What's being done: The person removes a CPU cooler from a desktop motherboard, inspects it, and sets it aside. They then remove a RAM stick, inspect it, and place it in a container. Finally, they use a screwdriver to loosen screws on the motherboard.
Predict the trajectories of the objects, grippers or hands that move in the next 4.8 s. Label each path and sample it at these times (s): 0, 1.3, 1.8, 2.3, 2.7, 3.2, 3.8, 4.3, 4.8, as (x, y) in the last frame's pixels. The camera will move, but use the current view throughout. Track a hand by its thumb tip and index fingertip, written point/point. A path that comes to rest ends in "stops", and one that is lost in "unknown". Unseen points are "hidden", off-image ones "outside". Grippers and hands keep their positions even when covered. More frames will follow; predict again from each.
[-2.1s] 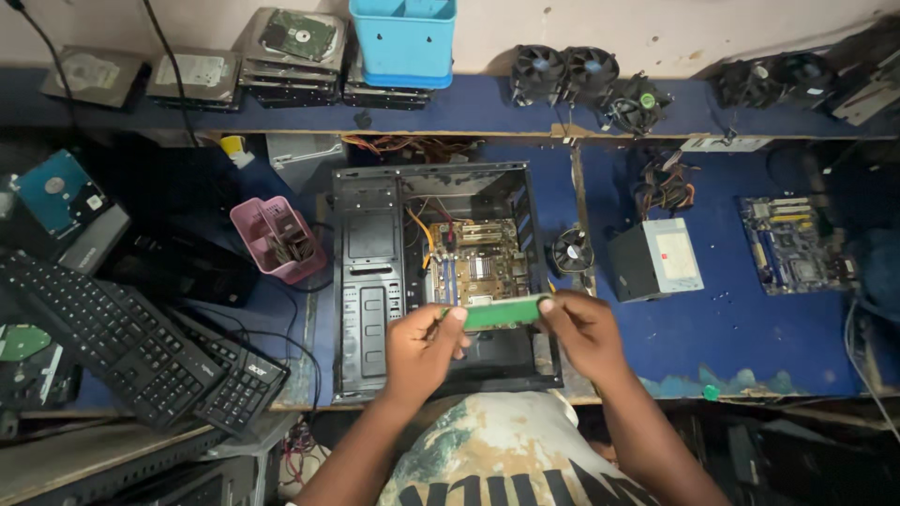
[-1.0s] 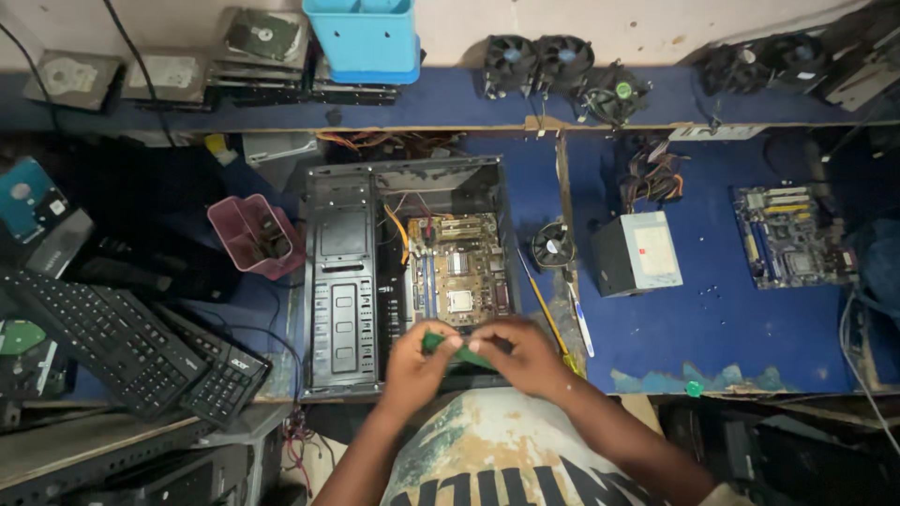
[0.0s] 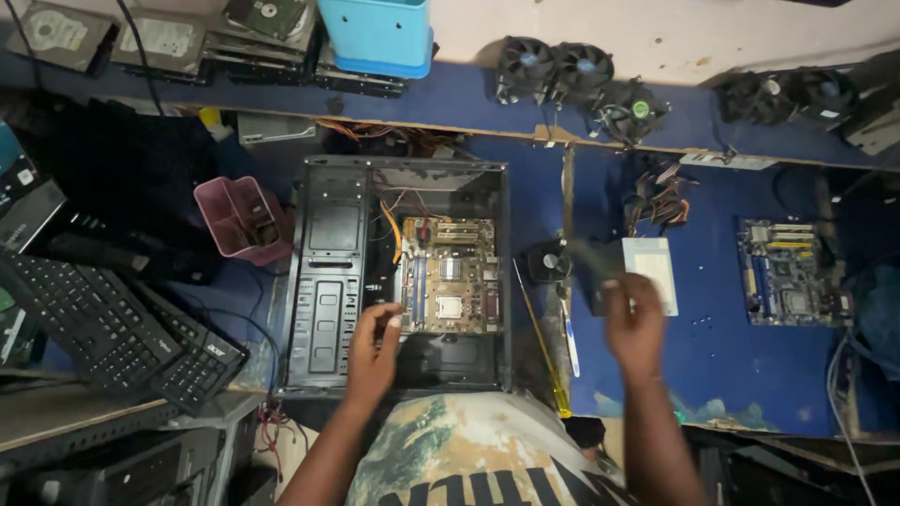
green RAM stick: (595, 263) (630, 277) stops
orange SATA cable: (395, 231) (395, 231) (395, 231) (395, 231) (395, 231) (390, 245) (386, 238) (436, 230) (531, 251)
left hand: (396, 322)/(397, 308) (386, 314)/(387, 302) (419, 259)/(410, 245) (413, 284)/(389, 250) (383, 307)/(387, 280) (381, 316)/(381, 300) (380, 307)/(381, 293) (376, 308)/(378, 291) (368, 311)/(374, 297)
right hand: (614, 291)/(610, 282) (463, 324)/(461, 306) (459, 326)/(455, 311) (455, 322)/(451, 308) (405, 261)/(411, 252) (370, 200)/(373, 192) (371, 194)/(371, 187) (424, 205)/(419, 194) (559, 237)/(563, 219)

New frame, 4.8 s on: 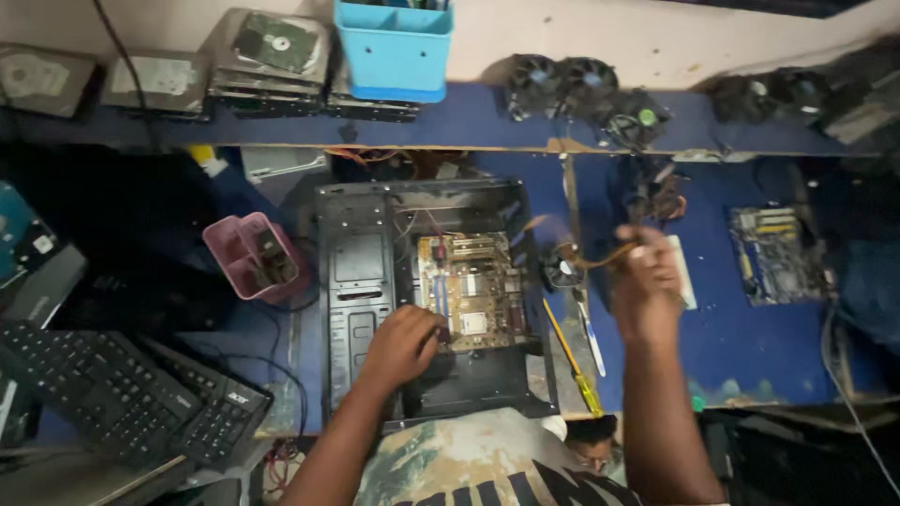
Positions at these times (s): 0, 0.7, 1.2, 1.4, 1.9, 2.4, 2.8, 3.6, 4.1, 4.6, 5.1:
orange SATA cable: (588, 261) (602, 267) (568, 255) (589, 289) stops
red SATA cable: (439, 239) (439, 239) (439, 239) (439, 239) (427, 256) (419, 283) stops
long yellow screwdriver: (570, 358) (570, 358) (570, 358) (570, 358) (570, 358) (570, 358) (584, 359) (595, 359) (591, 364) (719, 370) (575, 380)
left hand: (434, 337)/(441, 322) (341, 364)/(338, 354) (351, 368)/(349, 361) (351, 369)/(348, 362) (349, 365)/(344, 360) (350, 365)/(347, 360) (352, 361)/(347, 354) (356, 363)/(351, 357) (356, 364)/(348, 355) (355, 363)/(350, 355) (457, 353)/(455, 327)
right hand: (638, 250)/(637, 232) (614, 277)/(621, 267) (562, 284)/(565, 267) (462, 275)/(467, 264) (433, 268)/(436, 262) (418, 320)/(424, 315) (528, 303)/(529, 289) (583, 367)/(587, 363) (597, 370)/(606, 370) (751, 398)/(747, 367) (625, 366)/(651, 322)

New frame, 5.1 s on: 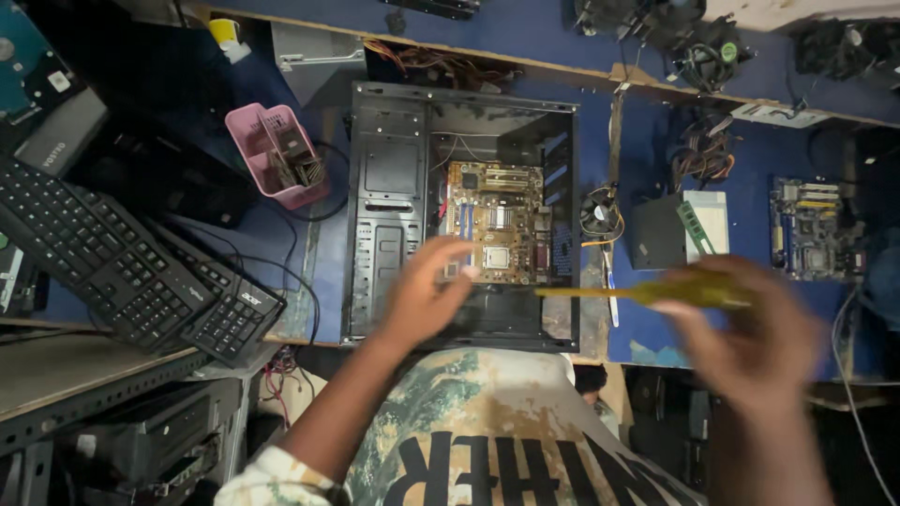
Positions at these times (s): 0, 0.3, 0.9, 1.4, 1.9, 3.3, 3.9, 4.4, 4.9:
long yellow screwdriver: (647, 292) (590, 258) (616, 263) (666, 305) (689, 333) (706, 369) (712, 379) (718, 380) (725, 385)
left hand: (474, 272)/(475, 246) (553, 285)/(567, 249) (552, 279)/(555, 266) (554, 287)/(557, 274) (552, 288)/(551, 277) (554, 294)/(554, 279) (559, 291)/(555, 280) stops
right hand: (667, 300)/(708, 256) (570, 276)/(596, 238) (562, 274)/(582, 238) (571, 289)/(591, 252) (574, 295)/(592, 263) (589, 317)/(585, 290) (590, 312)/(589, 286) stops

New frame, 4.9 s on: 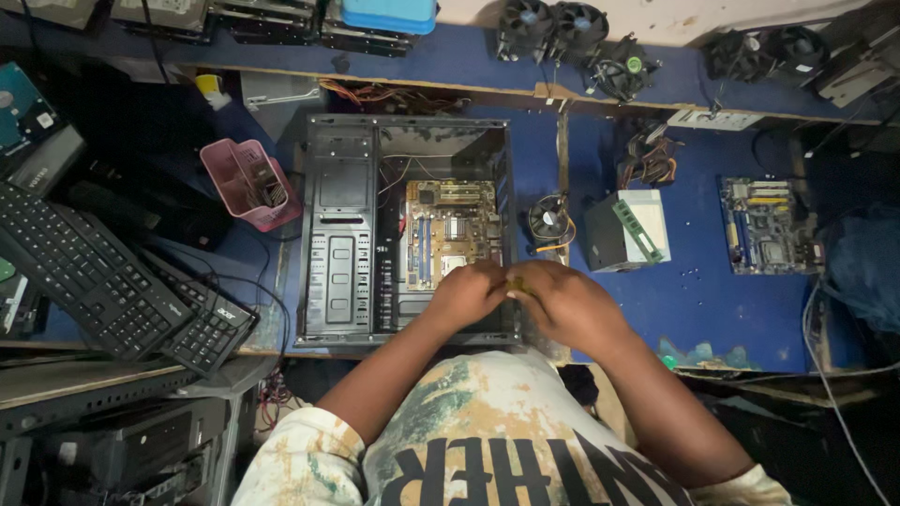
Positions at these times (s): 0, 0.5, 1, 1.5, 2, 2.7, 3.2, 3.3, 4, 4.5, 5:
left hand: (508, 292)/(503, 282) (507, 291)/(502, 282) (506, 290)/(506, 278) (511, 290)/(509, 282) (509, 289)/(507, 271) (500, 288)/(501, 278) (500, 291)/(509, 279) (500, 294)/(501, 281) (496, 293)/(497, 277) (489, 288)/(499, 276) (490, 288)/(493, 280)
right hand: (515, 296)/(515, 274) (514, 296)/(514, 276) (513, 299)/(521, 270) (531, 289)/(525, 274) (518, 292)/(528, 274) (512, 289)/(512, 272) (515, 291)/(494, 265) (504, 288)/(510, 260) (503, 285)/(508, 262) (510, 283)/(499, 257) (503, 296)/(499, 259)

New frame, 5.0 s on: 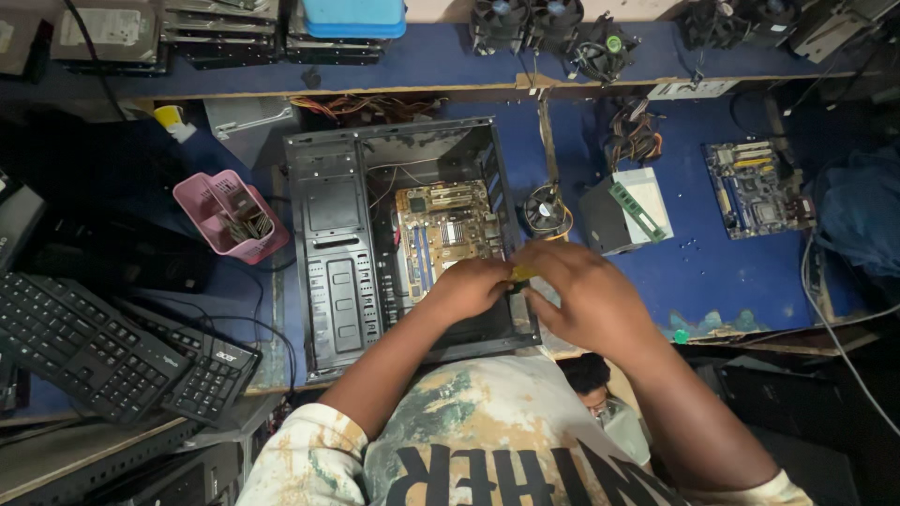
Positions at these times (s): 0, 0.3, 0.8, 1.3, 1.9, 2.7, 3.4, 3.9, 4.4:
long yellow screwdriver: (520, 273) (525, 270) (496, 258) (425, 318) (387, 306) (405, 291) (437, 271) stops
left hand: (504, 286)/(507, 278) (508, 286)/(509, 279) (495, 278)/(491, 267) (476, 296)/(474, 282) (454, 286)/(455, 273) (440, 283)/(441, 276) (434, 293)/(431, 282) stops
right hand: (531, 296)/(523, 260) (541, 283)/(544, 243) (538, 281)/(530, 253) (501, 287)/(497, 252) (567, 272)/(567, 262) (642, 263)/(648, 256) (449, 297)/(433, 242) (447, 290)/(431, 254) (446, 291)/(429, 258)

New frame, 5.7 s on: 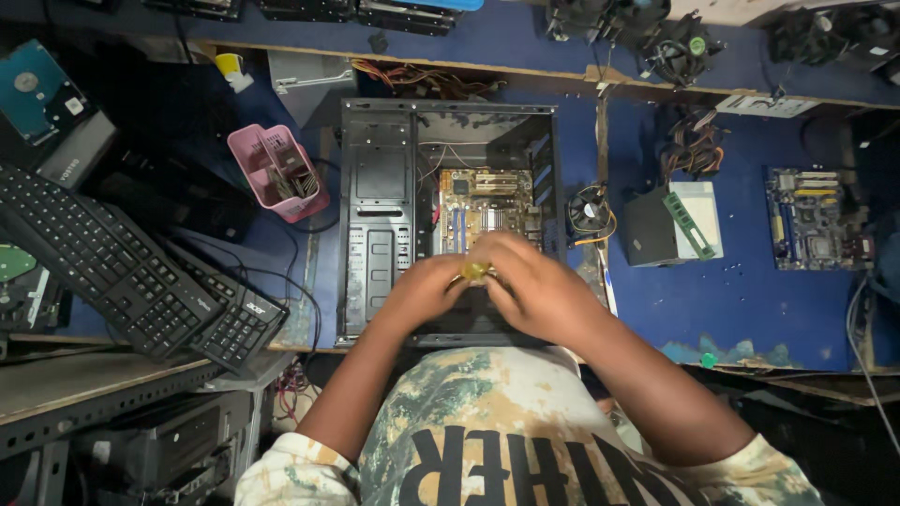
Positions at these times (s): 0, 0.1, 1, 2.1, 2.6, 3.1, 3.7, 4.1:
long yellow screwdriver: (475, 271) (477, 277) (470, 275) (476, 271) (477, 269) (478, 267) (460, 263) (433, 269)
right hand: (486, 287)/(471, 255) (488, 289)/(471, 263) (483, 286)/(473, 258) (489, 287)/(471, 251) (487, 286)/(474, 253) (482, 293)/(471, 250) (520, 262)/(515, 213) (503, 287)/(500, 247)

